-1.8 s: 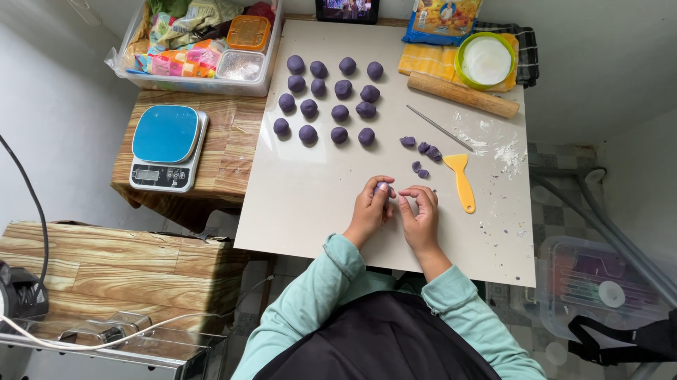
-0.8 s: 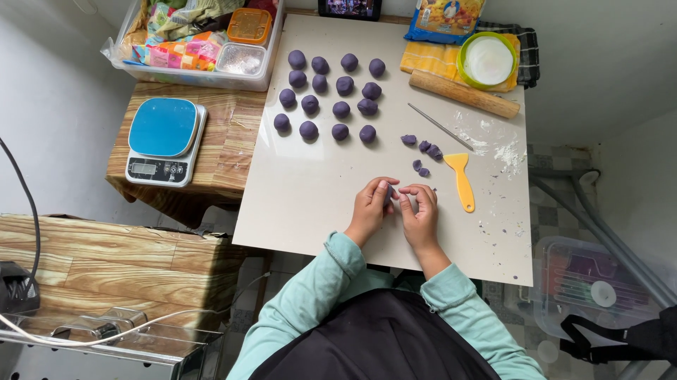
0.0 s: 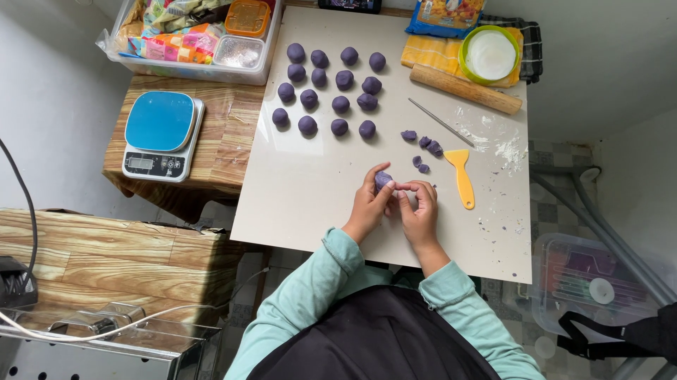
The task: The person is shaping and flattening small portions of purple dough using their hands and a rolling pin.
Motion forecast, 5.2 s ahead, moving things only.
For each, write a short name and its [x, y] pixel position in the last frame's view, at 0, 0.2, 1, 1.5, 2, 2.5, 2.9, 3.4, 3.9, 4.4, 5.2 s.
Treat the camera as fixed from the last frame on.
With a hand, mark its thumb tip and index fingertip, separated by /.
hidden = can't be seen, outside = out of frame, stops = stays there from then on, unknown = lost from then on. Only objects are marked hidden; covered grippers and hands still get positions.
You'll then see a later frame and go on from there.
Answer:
purple dough ball: [383, 182] [385, 187] [386, 187] [409, 199] hidden hidden hidden hidden hidden hidden [386, 207]
left hand: [390, 183]/[388, 168] [389, 183]/[395, 183] [385, 184]/[395, 181] [403, 214]/[408, 178] [340, 171]/[350, 157] [334, 173]/[339, 161] [339, 176]/[347, 168] [323, 145]/[326, 139] [294, 134]/[292, 124] stops
right hand: [401, 192]/[401, 191] [400, 191]/[401, 190] [397, 194]/[403, 181] [406, 196]/[407, 192] [377, 197]/[395, 203] [367, 169]/[385, 145] [379, 224]/[385, 203] [356, 193]/[379, 154] [365, 160]/[370, 139] [378, 226]/[375, 208] [384, 213]/[385, 198]

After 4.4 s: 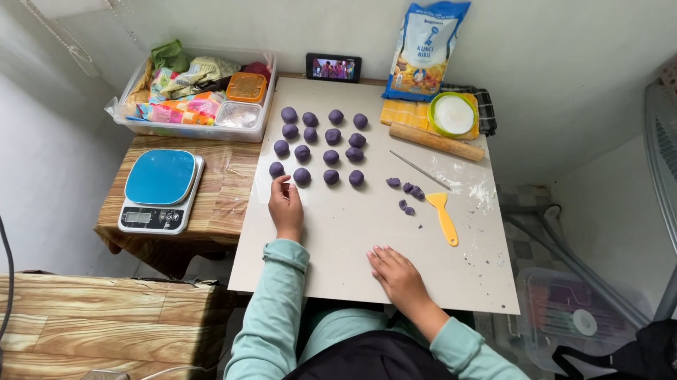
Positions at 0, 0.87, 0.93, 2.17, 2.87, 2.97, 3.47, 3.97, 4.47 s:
purple dough ball: hidden [378, 250] [386, 245] hidden hidden hidden hidden [387, 247] [387, 237]
right hand: [372, 268]/[368, 250] [376, 255]/[376, 240] [383, 250]/[382, 236] [370, 232]/[380, 228] [362, 219]/[363, 200] [365, 231]/[363, 213] [390, 264]/[386, 249] [380, 243]/[374, 238] [354, 228]/[365, 217]

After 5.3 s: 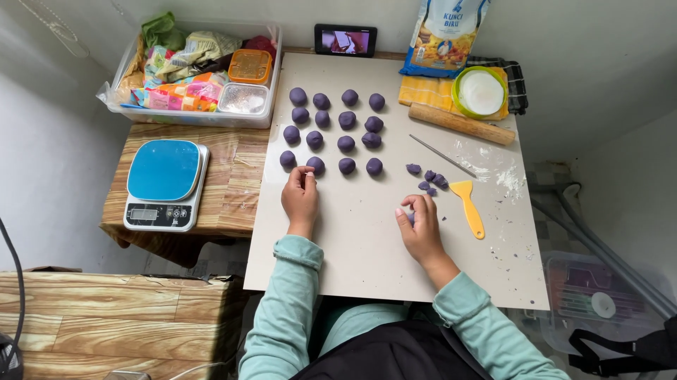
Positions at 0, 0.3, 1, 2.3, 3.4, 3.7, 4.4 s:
purple dough ball: [411, 217] [410, 214] [407, 207] hidden hidden [394, 218] hidden
right hand: [400, 209]/[405, 208] [396, 221]/[390, 216] [391, 205]/[406, 204] [389, 231]/[386, 219] [379, 200]/[383, 196] [387, 223]/[389, 211] [372, 210]/[390, 210]

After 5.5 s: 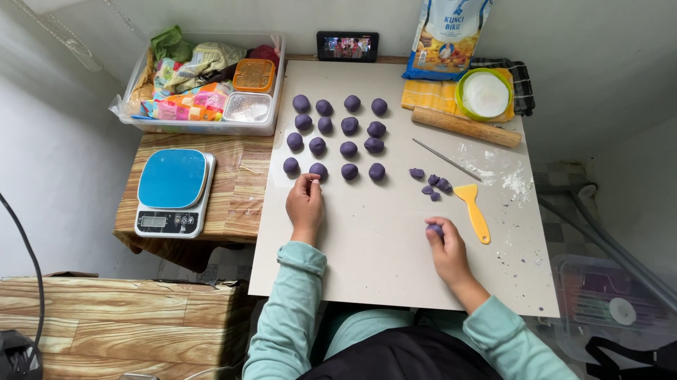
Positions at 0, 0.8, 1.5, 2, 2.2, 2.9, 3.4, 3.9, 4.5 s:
purple dough ball: [435, 230] [417, 212] [413, 207] [416, 209] [406, 217] [376, 215] [383, 206] [368, 211] [370, 215]
left hand: [314, 183]/[319, 181] [388, 213]/[391, 197] [406, 210]/[398, 188] [390, 199]/[399, 195] [405, 209]/[418, 194] [368, 194]/[379, 210] [379, 193]/[386, 190] [364, 192]/[367, 183] [368, 193]/[369, 196]
right hand: [430, 228]/[428, 221] [406, 214]/[413, 199] [411, 214]/[419, 197] [411, 217]/[426, 207] [400, 228]/[413, 216] [423, 211]/[422, 209] stops

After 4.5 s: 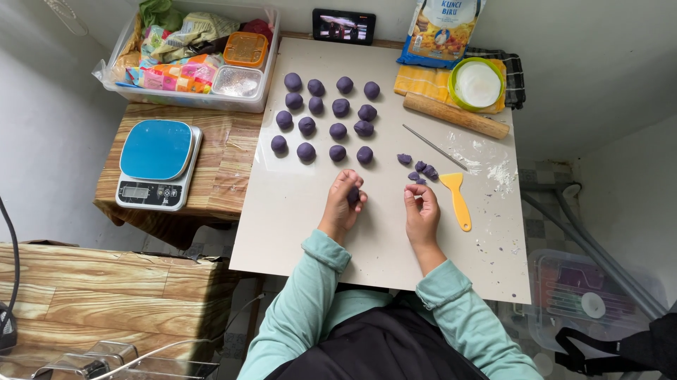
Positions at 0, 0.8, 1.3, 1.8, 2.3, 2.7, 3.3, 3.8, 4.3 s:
purple dough ball: [353, 195] [279, 172] stops
bunch of purple dough scraps: [420, 170] [420, 170] [420, 170] [418, 168] [414, 164] [414, 156] [405, 154] [436, 159] [421, 169]
yellow plastic scraper: [458, 198] [458, 198] [458, 198] [458, 198] [458, 198] [458, 198] [458, 198] [458, 198] [471, 214]
left hand: [353, 173]/[354, 177] [292, 177]/[262, 149] [289, 179]/[268, 156] [291, 170]/[263, 155] [249, 166]/[249, 158] [233, 167]/[245, 156] [236, 175]/[247, 164] [337, 188]/[344, 185] [324, 182]/[333, 179]
right hand: [408, 191]/[407, 188] [404, 192]/[403, 189] [421, 189]/[427, 183] [415, 171]/[422, 164] [404, 172]/[414, 151] [411, 154]/[416, 150] [400, 155]/[402, 151] [442, 156]/[438, 150] [420, 168]/[419, 167]

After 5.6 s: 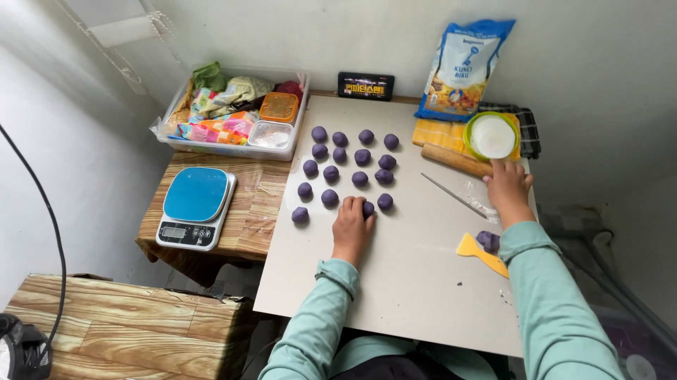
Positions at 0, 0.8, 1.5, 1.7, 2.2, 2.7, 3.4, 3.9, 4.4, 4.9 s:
purple dough ball: [366, 209] [413, 268] [419, 281] [419, 281] [419, 281] [414, 280] [406, 278] [407, 284] [405, 278] [405, 276]
wooden rolling pin: [471, 167] [457, 210] [426, 267] [420, 268] [417, 266] [420, 283] [407, 284] [407, 276] stops
left hand: [373, 217]/[363, 202] [420, 275]/[418, 258] [387, 249]/[367, 228] [396, 242]/[380, 217] [401, 253]/[396, 249] [402, 264]/[386, 277] [383, 263]/[370, 276] [383, 261]/[371, 265] [380, 258]/[373, 231] [384, 266]/[374, 241]
right hand: [486, 178]/[492, 160] [444, 212]/[460, 203] [417, 279]/[421, 257] [411, 279]/[411, 255] [427, 252]/[444, 264] [431, 272]/[446, 283] [413, 302]/[411, 269] [422, 260]/[432, 250] [426, 259]/[427, 243] [427, 266]/[423, 248]

